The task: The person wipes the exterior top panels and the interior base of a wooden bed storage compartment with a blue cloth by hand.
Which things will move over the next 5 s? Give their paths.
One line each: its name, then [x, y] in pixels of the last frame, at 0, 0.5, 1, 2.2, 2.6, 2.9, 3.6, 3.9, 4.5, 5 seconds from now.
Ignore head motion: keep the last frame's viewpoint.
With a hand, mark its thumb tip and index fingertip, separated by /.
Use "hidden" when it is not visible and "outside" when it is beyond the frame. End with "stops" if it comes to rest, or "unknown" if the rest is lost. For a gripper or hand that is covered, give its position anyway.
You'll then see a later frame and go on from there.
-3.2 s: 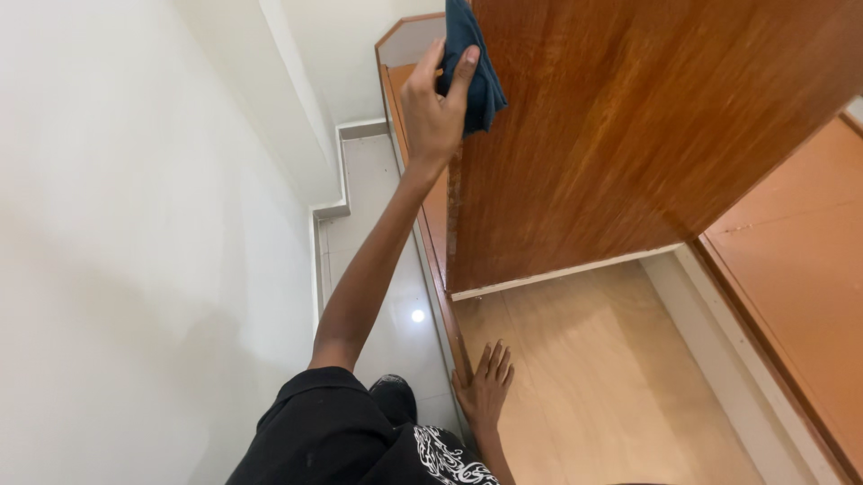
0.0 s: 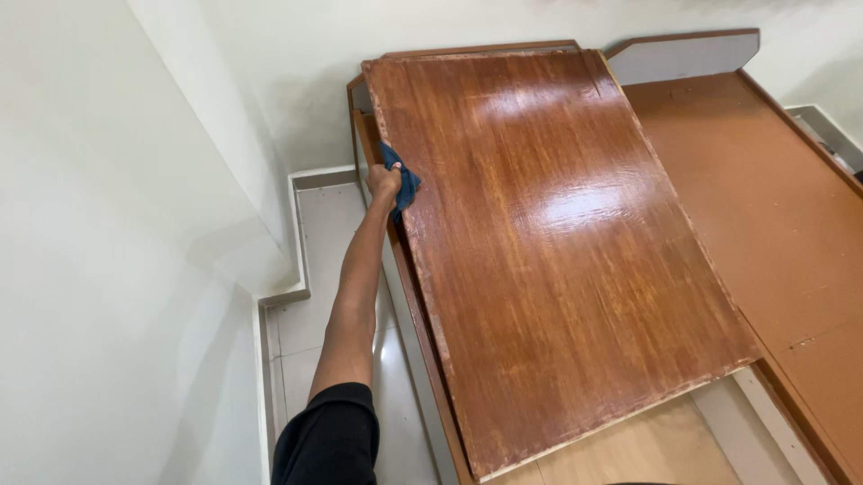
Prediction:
blue cloth: [402, 182] [402, 201] [390, 200] outside outside outside outside outside outside outside
glossy brown wooden bed panel: [546, 249] [547, 254] outside outside outside outside hidden hidden hidden hidden
left hand: [399, 165]/[392, 174] [398, 184]/[389, 193] [379, 184]/[376, 191] outside outside outside outside outside outside outside

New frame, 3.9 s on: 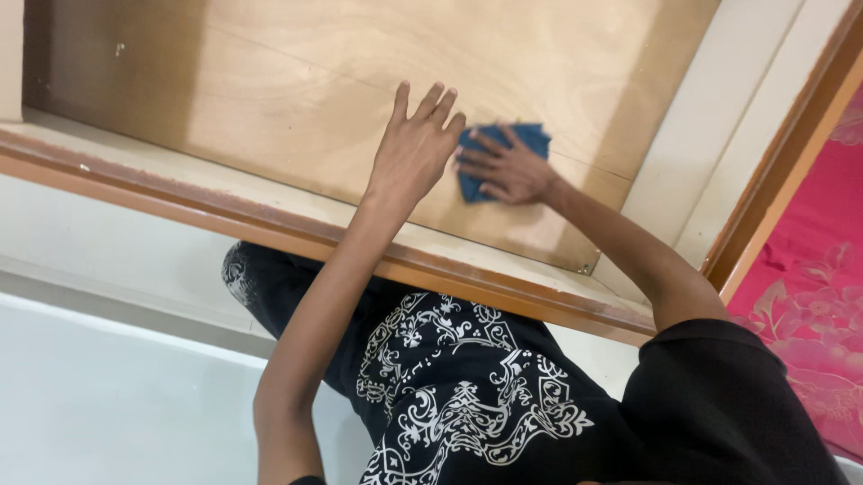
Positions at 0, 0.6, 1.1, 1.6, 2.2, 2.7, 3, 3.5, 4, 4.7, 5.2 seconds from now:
blue cloth: [503, 159] [502, 151] [518, 122] [522, 116] [519, 114] [520, 116] [519, 113] [520, 112] [531, 113] [577, 74] [598, 79]
left hand: [441, 134]/[456, 110] [423, 121]/[443, 85] [441, 124]/[443, 93] [560, 288]/[537, 278] [585, 454]/[579, 457] [505, 432]/[530, 437] [577, 459]/[569, 466] [611, 352]/[640, 348] [501, 80]/[499, 70] [482, 49]/[478, 8] [480, 47]/[473, 38]
right hand: [479, 189]/[457, 164] [471, 175]/[465, 133] [477, 144]/[481, 99] [480, 136]/[489, 90] [479, 136]/[487, 89] [482, 136]/[490, 90] [483, 132]/[491, 87] [481, 133]/[490, 86] [482, 132]/[494, 93] [523, 89]/[545, 45] [566, 69]/[604, 35]

